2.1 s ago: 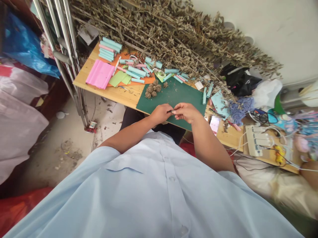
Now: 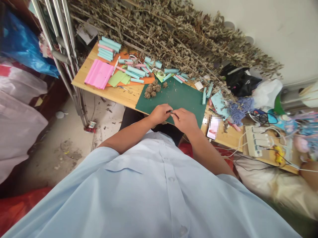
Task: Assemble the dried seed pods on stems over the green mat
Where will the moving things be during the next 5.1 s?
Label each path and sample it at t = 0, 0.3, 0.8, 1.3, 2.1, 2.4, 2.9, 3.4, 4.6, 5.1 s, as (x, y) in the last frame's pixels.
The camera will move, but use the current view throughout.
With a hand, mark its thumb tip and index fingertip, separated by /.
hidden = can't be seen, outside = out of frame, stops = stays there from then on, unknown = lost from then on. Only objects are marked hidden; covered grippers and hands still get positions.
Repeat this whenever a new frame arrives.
thin dark stem: (174, 114) (178, 112) (176, 114) (189, 113) (180, 112) (175, 111) (172, 110) (175, 110) stops
right hand: (173, 115)/(170, 114) (175, 112)/(173, 111) (172, 114)/(171, 113) (188, 113)/(186, 111) (179, 112)/(177, 105) (176, 112)/(171, 105) stops

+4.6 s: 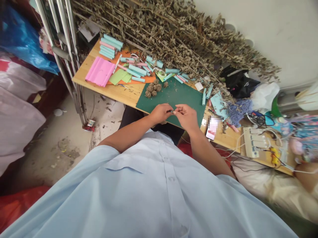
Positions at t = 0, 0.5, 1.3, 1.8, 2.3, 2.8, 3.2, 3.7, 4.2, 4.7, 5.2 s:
thin dark stem: (176, 111) (176, 111) (181, 112) (176, 114) (175, 114) (176, 114) (178, 114) (177, 116) (175, 116) (175, 115) (192, 114)
right hand: (174, 112)/(174, 107) (176, 111)/(173, 107) (178, 112)/(177, 107) (176, 113)/(172, 113) (174, 114)/(173, 114) (175, 114)/(172, 111) (176, 115)/(173, 110) (175, 115)/(171, 114) (174, 116)/(172, 112) (174, 115)/(172, 109) (189, 115)/(190, 111)

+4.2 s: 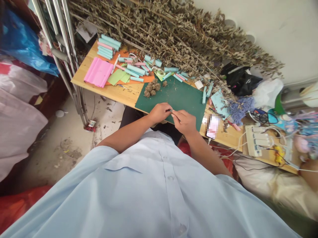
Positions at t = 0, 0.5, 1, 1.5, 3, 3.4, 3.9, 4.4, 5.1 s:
thin dark stem: (175, 115) (174, 115) (192, 113) (189, 113) (176, 111) (175, 110) hidden hidden hidden
right hand: (174, 115)/(171, 111) (173, 115)/(172, 109) (189, 114)/(190, 110) (186, 112)/(185, 111) (176, 111)/(173, 112) (177, 112)/(172, 111) (174, 111)/(172, 110) (175, 110)/(172, 105) (174, 111)/(171, 107)

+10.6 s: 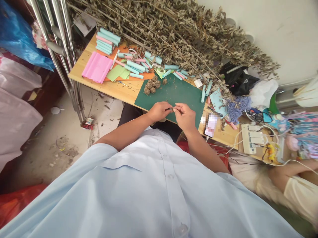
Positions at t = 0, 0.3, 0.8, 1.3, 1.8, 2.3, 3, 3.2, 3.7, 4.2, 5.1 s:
light blue paper tube: (170, 108) (169, 109) (170, 108) (170, 108) (171, 108) (171, 109) (170, 109) (170, 109) (170, 108) (169, 107) (160, 97)
thin dark stem: (176, 109) (176, 110) (175, 111) (175, 109) (178, 107) (175, 112) (176, 111) (175, 111) (177, 109) (180, 116) hidden
left hand: (173, 111)/(173, 111) (172, 110)/(173, 111) (170, 110)/(172, 111) (172, 110)/(171, 111) (173, 111)/(173, 110) (171, 110)/(173, 111) (172, 110)/(173, 111) (173, 110)/(173, 111) (173, 111)/(173, 110) (171, 109)/(170, 107) (163, 99)/(162, 97)
right hand: (175, 109)/(175, 105) (174, 114)/(170, 112) (172, 112)/(173, 108) (172, 108)/(173, 109) (175, 108)/(176, 106) (176, 113)/(170, 113) (177, 112)/(171, 111) (177, 111)/(171, 110) (180, 110)/(173, 108) (179, 117)/(176, 115) (163, 84)/(162, 80)

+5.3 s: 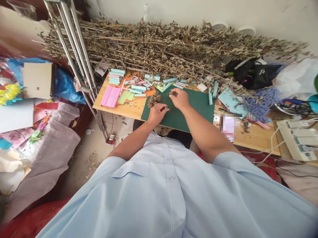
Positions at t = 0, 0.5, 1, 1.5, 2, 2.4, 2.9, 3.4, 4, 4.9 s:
brown dried seed pod: (173, 94) (187, 116) (189, 118) (190, 119) (190, 119) (191, 119) (190, 119) (190, 118) (190, 119) (187, 116)
light blue paper tube: (165, 108) (165, 109) (169, 116) (170, 116) (169, 111) (167, 105) (166, 109) (167, 109) (169, 105) (171, 105)
left hand: (168, 109)/(167, 107) (167, 109)/(165, 109) (166, 119)/(168, 111) (167, 115)/(168, 116) (169, 111)/(171, 107) (168, 103)/(168, 105) (165, 110)/(165, 109) (166, 110)/(168, 107) (167, 111)/(168, 106) (184, 116)/(181, 115)
right hand: (171, 96)/(170, 92) (183, 117)/(183, 110) (184, 120)/(185, 115) (184, 120)/(185, 115) (185, 120)/(185, 115) (185, 119)/(185, 115) (186, 119)/(185, 115) (185, 119)/(185, 115) (185, 119)/(185, 115) (182, 119)/(184, 110)

